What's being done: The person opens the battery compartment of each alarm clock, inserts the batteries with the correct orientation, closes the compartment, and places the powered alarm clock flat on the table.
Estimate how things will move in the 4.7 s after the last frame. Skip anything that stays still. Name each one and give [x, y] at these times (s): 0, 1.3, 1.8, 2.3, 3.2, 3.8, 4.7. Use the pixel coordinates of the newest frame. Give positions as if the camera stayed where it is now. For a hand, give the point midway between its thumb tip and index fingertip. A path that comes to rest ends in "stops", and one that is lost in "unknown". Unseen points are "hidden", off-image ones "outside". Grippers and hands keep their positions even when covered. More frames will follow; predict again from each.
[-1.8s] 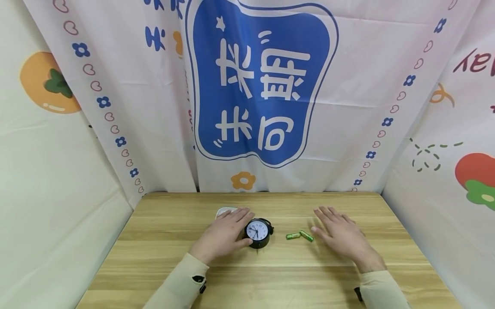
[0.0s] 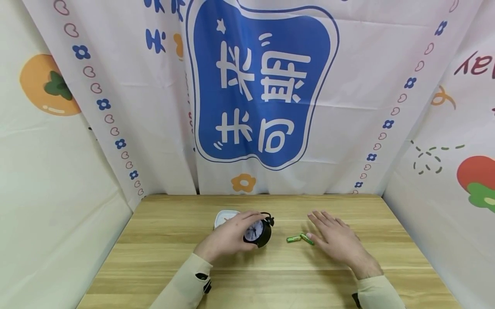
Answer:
black and white twin-bell alarm clock: [258, 233] [265, 239] [267, 243] [271, 243] [275, 240] [273, 236] [268, 233]
left hand: [255, 231] [261, 237] [264, 241] [266, 243] [267, 237] [268, 233] [258, 223]
right hand: [301, 224] [282, 221] [274, 224] [275, 223] [277, 220] stops

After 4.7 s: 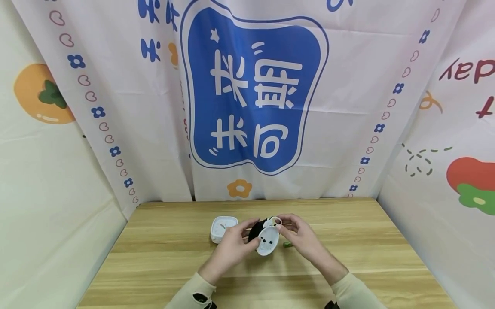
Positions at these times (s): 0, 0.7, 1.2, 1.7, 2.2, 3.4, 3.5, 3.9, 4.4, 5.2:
white battery cover: [266, 248] [268, 240] [269, 244] [271, 245] [270, 247] [268, 244] [268, 244] [268, 241] [274, 236] [280, 242]
left hand: [254, 229] [250, 222] [252, 227] [253, 228] [254, 229] [250, 229] [250, 229] [250, 228] [246, 226] [242, 224]
right hand: [270, 222] [274, 226] [273, 229] [273, 234] [266, 243] [265, 243] [264, 244] [265, 241] [270, 237] [278, 243]

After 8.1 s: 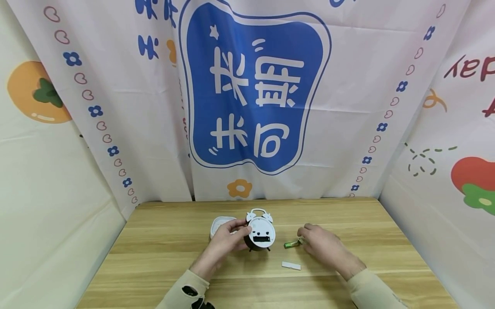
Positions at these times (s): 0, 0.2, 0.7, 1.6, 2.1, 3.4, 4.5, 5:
black and white twin-bell alarm clock: [261, 233] [260, 234] [260, 234] [261, 233] [261, 234] [262, 235] [265, 252] [263, 255]
left hand: [243, 224] [243, 224] [243, 224] [243, 225] [244, 224] [244, 225] [250, 241] [248, 246]

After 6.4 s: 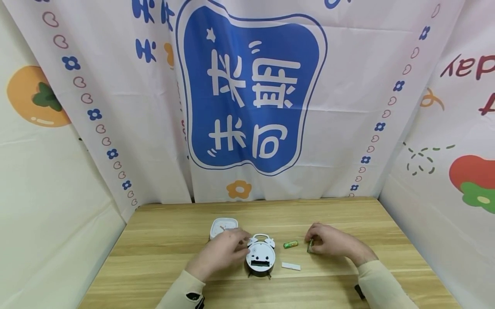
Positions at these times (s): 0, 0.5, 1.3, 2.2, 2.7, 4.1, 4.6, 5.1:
green AA battery: [310, 246] [310, 248] [307, 249] [290, 244] [280, 249] [268, 261] [265, 261] [261, 261]
left hand: [244, 243] [248, 254] stops
right hand: [301, 246] [303, 247] [300, 250] [285, 246] [273, 250] [264, 261] [262, 262] [257, 263]

